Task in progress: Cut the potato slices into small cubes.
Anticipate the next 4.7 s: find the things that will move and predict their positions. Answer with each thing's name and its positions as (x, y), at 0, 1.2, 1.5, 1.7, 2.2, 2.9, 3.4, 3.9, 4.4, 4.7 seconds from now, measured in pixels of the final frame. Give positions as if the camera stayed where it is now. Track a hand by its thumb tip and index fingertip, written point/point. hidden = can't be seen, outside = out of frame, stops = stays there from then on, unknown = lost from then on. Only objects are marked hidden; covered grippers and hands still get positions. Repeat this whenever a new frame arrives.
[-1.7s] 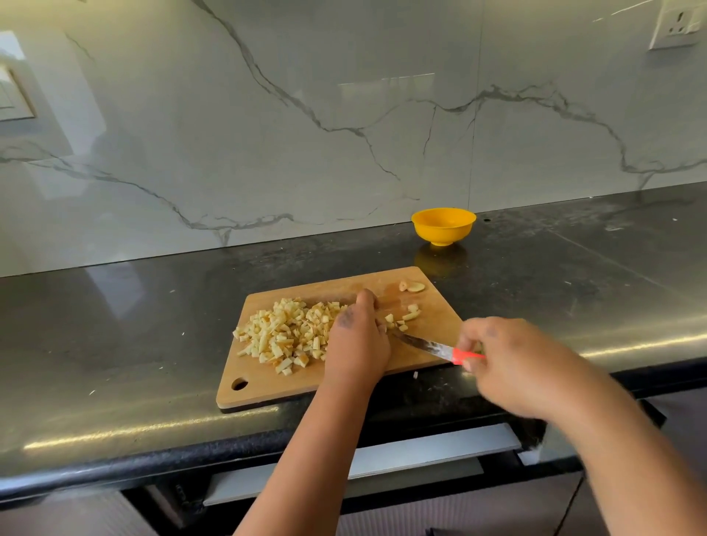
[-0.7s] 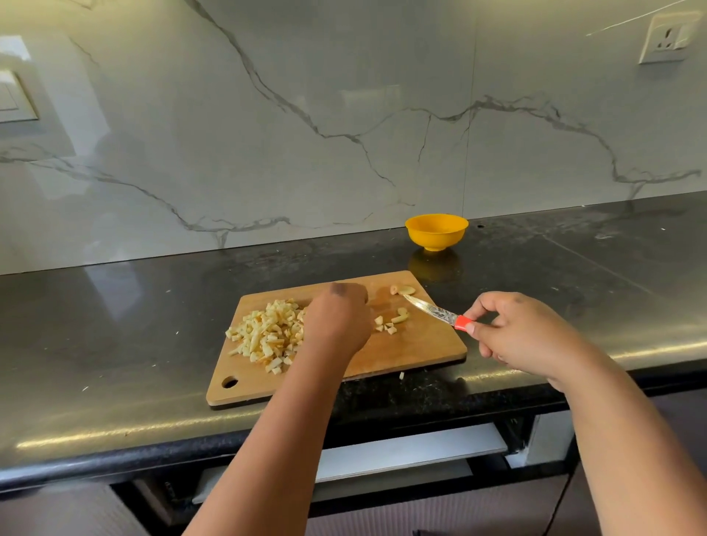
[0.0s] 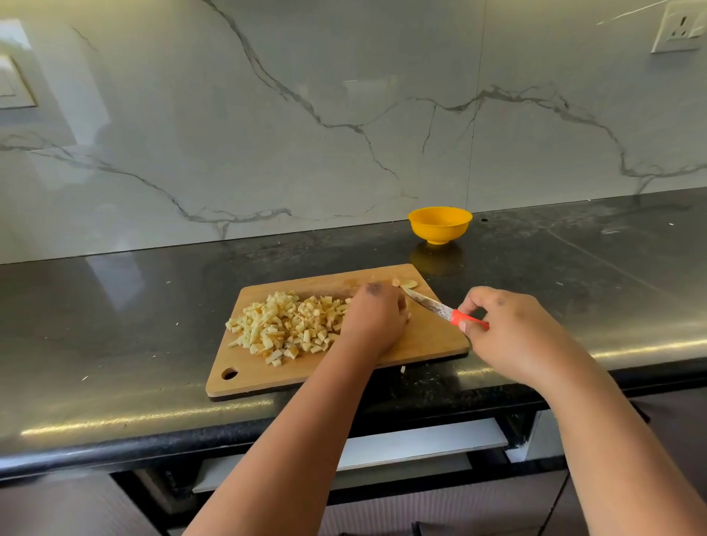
red-handled knife: (455, 317) (418, 337) (464, 317) (462, 300) (462, 299) (469, 294) (443, 310) (434, 314) stops
potato slice: (397, 283) (397, 283) (397, 283) (397, 283) (397, 283) (399, 287) (390, 312) stops
left hand: (406, 304)/(401, 303) (377, 308)/(375, 310) (364, 305)/(372, 300) (409, 313)/(413, 297) (355, 307)/(357, 308) (397, 283)/(401, 278) (392, 309)/(395, 288) (392, 304)/(383, 308) (390, 312)/(397, 310) (395, 314)/(394, 301)
right hand: (460, 317)/(456, 315) (437, 348)/(424, 347) (466, 313)/(464, 321) (465, 299)/(463, 303) (466, 299)/(463, 299) (475, 292)/(469, 292) (447, 308)/(443, 308) (441, 314)/(437, 314) (441, 316)/(438, 319) (439, 316)/(434, 303)

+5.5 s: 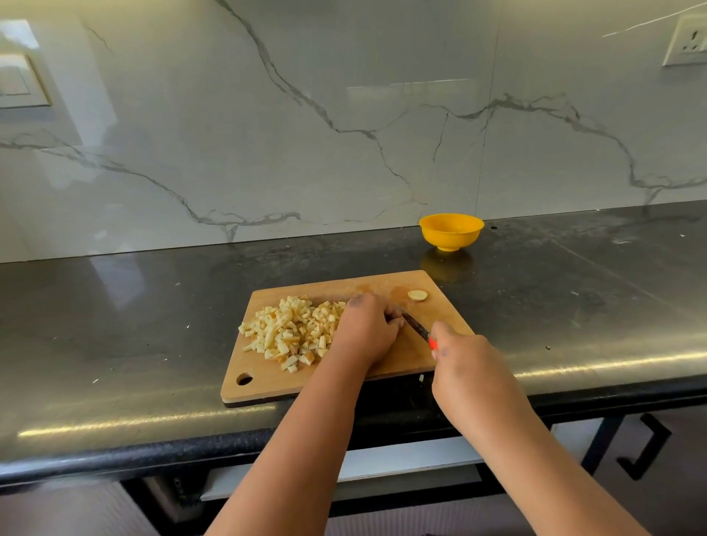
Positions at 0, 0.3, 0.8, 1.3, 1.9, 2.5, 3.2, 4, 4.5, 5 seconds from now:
red-handled knife: (431, 340) (422, 342) (480, 325) (441, 340) (462, 331) (424, 343) (493, 320) (451, 340) (487, 346) (485, 323)
left hand: (399, 313)/(401, 316) (399, 313)/(402, 312) (396, 312)/(398, 309) (401, 314)/(399, 311) (398, 315)/(395, 313) (391, 313)/(391, 313) (405, 318)/(401, 317) (403, 306)/(397, 308) (390, 306)/(389, 301) (392, 306)/(401, 306)
right hand: (447, 349)/(435, 344) (437, 348)/(426, 350) (485, 325)/(478, 328) (452, 352)/(442, 341) (469, 331)/(459, 335) (443, 358)/(430, 356) (493, 315)/(482, 319) (462, 347)/(449, 340) (492, 336)/(480, 346) (486, 317)/(478, 323)

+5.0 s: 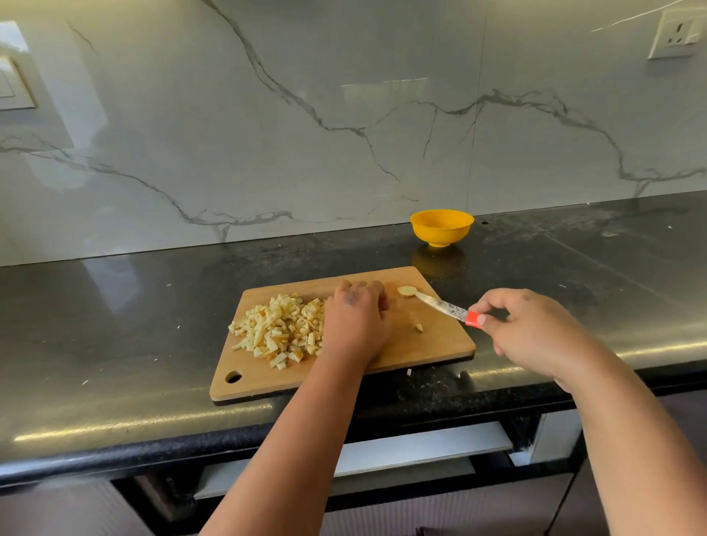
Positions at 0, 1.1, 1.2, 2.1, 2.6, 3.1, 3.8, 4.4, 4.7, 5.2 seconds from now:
red-handled knife: (471, 317) (461, 292) (458, 293) (437, 335) (437, 337) (470, 331) (439, 331) (434, 327) (419, 340) (467, 318)
potato slice: (408, 291) (414, 299) (409, 310) (399, 323) (396, 325) (391, 323) (387, 320) stops
left hand: (380, 302)/(389, 302) (415, 292)/(408, 287) (413, 307)/(399, 300) (377, 320)/(395, 317) (378, 324)/(390, 326) (397, 318)/(394, 318) (392, 316)/(381, 308) (372, 323)/(374, 309) (374, 319)/(375, 311) (389, 316)/(384, 309)
right hand: (472, 311)/(464, 317) (462, 292)/(455, 294) (458, 294)/(451, 294) (452, 339)/(440, 338) (452, 340)/(444, 339) (475, 329)/(472, 338) (450, 327)/(443, 331) (444, 326)/(438, 330) (440, 343)/(423, 345) (469, 311)/(464, 317)

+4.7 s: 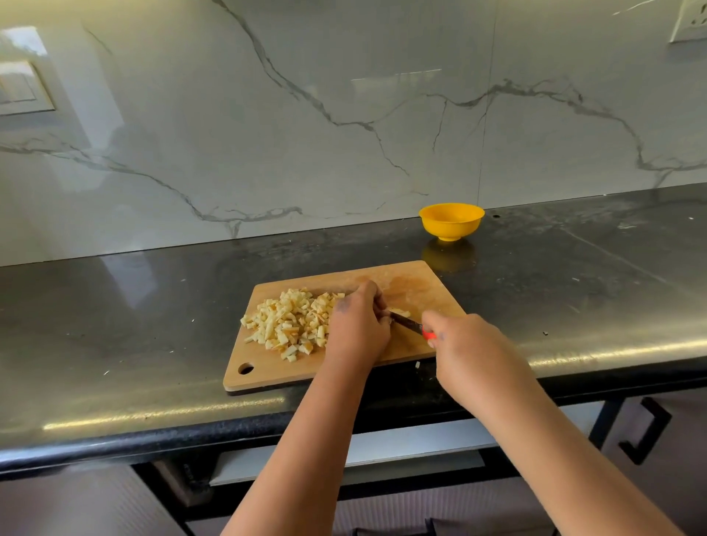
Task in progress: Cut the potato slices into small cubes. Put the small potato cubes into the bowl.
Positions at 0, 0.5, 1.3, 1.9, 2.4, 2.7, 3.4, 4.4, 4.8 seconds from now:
red-handled knife: (426, 333) (475, 311) (485, 316) (451, 327) (465, 300) (503, 297) (501, 305) stops
pile of small potato cubes: (292, 322) (292, 322) (292, 322) (292, 322) (292, 322) (292, 322) (292, 322) (350, 316) (348, 314)
left hand: (382, 312)/(383, 305) (397, 309)/(392, 302) (431, 301)/(426, 302) (407, 296)/(401, 297) (398, 287)/(401, 260) (424, 293)/(415, 274) (300, 270)/(272, 264) (333, 273)/(337, 275) (325, 341)/(312, 292)
right hand: (448, 335)/(430, 337) (477, 304)/(472, 310) (490, 309)/(488, 312) (469, 338)/(454, 330) (488, 291)/(483, 303) (509, 299)/(512, 297) (379, 327)/(415, 277) (353, 264)/(355, 268) (395, 332)/(409, 314)

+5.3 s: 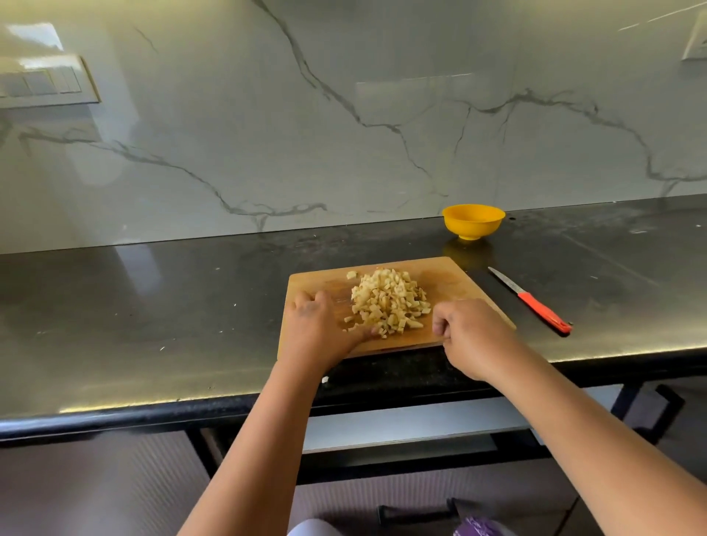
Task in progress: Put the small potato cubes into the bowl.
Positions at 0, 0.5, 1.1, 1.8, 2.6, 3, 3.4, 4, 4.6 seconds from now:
wooden cutting board: (387, 306) (387, 306) (387, 306) (387, 306) (387, 306) (387, 306) (387, 306) (387, 306) (381, 293)
yellow plastic bowl: (473, 221) (473, 221) (473, 221) (473, 221) (473, 221) (461, 219) (468, 222) (410, 294) (401, 335)
pile of small potato cubes: (388, 301) (391, 300) (387, 299) (383, 289) (394, 283) (397, 300) (397, 300) (387, 288) (379, 276)
left hand: (374, 324)/(329, 297) (377, 310)/(360, 284) (403, 343)/(346, 269) (378, 288)/(347, 238) (327, 236)/(332, 239) (430, 206)/(422, 212) (448, 228)/(449, 229) (358, 283)/(369, 290) (309, 298)/(286, 303)
right hand: (447, 334)/(434, 332) (435, 344)/(448, 333) (389, 330)/(407, 266) (365, 279)/(382, 239) (337, 311)/(337, 305) (457, 213)/(459, 208) (484, 223)/(493, 214) (432, 297)/(433, 286) (463, 275)/(474, 287)

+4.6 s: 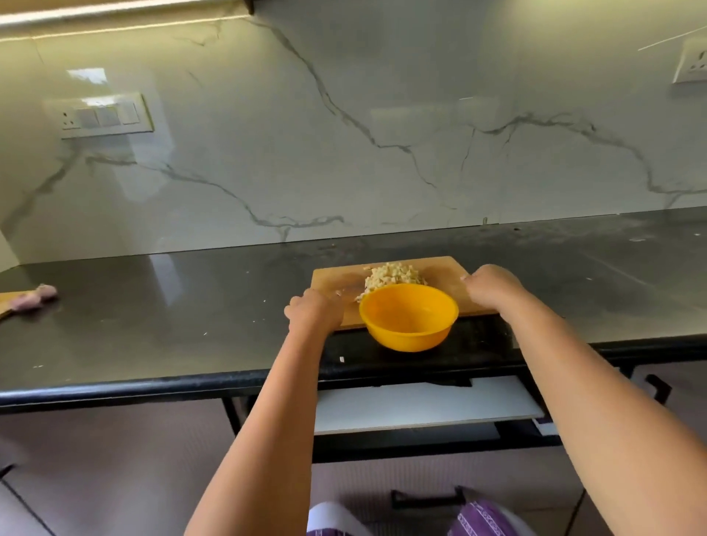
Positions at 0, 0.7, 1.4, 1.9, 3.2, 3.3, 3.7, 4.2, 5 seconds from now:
wooden cutting board: (392, 290) (376, 272) (369, 252) (357, 261) stops
pile of small potato cubes: (391, 279) (378, 268) (384, 233) (364, 246) (379, 264) (380, 264) (374, 262) (384, 269) (384, 267)
left hand: (330, 291)/(310, 297) (307, 273)/(306, 284) (287, 267)/(300, 270) (279, 276)/(290, 278) stops
right hand: (463, 272)/(475, 283) (443, 264)/(459, 259) (318, 257)/(318, 252) (359, 285)/(362, 289) (325, 250)/(329, 233) (334, 252)/(335, 239) (352, 263)/(351, 252) (393, 291)/(383, 285) (396, 311)/(391, 308)

